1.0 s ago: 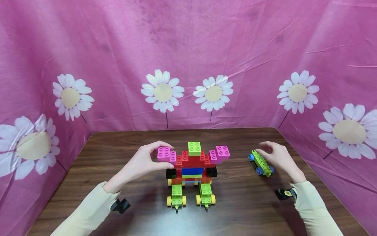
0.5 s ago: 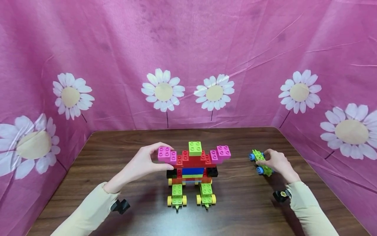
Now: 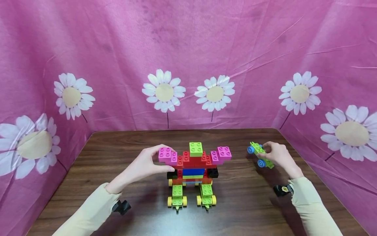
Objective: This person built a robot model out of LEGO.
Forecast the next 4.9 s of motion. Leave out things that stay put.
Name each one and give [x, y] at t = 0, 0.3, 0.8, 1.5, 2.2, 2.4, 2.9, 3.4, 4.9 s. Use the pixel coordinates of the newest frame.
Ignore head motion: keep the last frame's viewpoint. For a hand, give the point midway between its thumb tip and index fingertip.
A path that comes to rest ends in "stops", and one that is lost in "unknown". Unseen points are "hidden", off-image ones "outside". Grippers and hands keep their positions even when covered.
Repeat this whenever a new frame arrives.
green LEGO car base with blue wheels: [261, 155] [254, 137] [225, 125] [200, 136] [197, 144] stops
left hand: [177, 163] [178, 164] [183, 169] [185, 168] [186, 164] stops
right hand: [266, 153] [257, 135] [228, 123] [203, 138] [197, 146] stops

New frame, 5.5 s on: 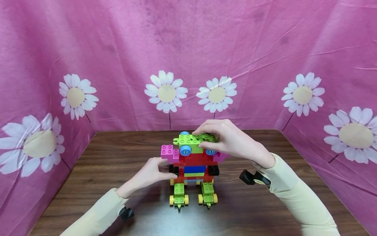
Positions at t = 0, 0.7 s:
green LEGO car base with blue wheels: [197, 141] [195, 128]
multicolored LEGO robot model: [194, 171] [193, 156]
left hand: [182, 170] [181, 157]
right hand: [200, 143] [198, 129]

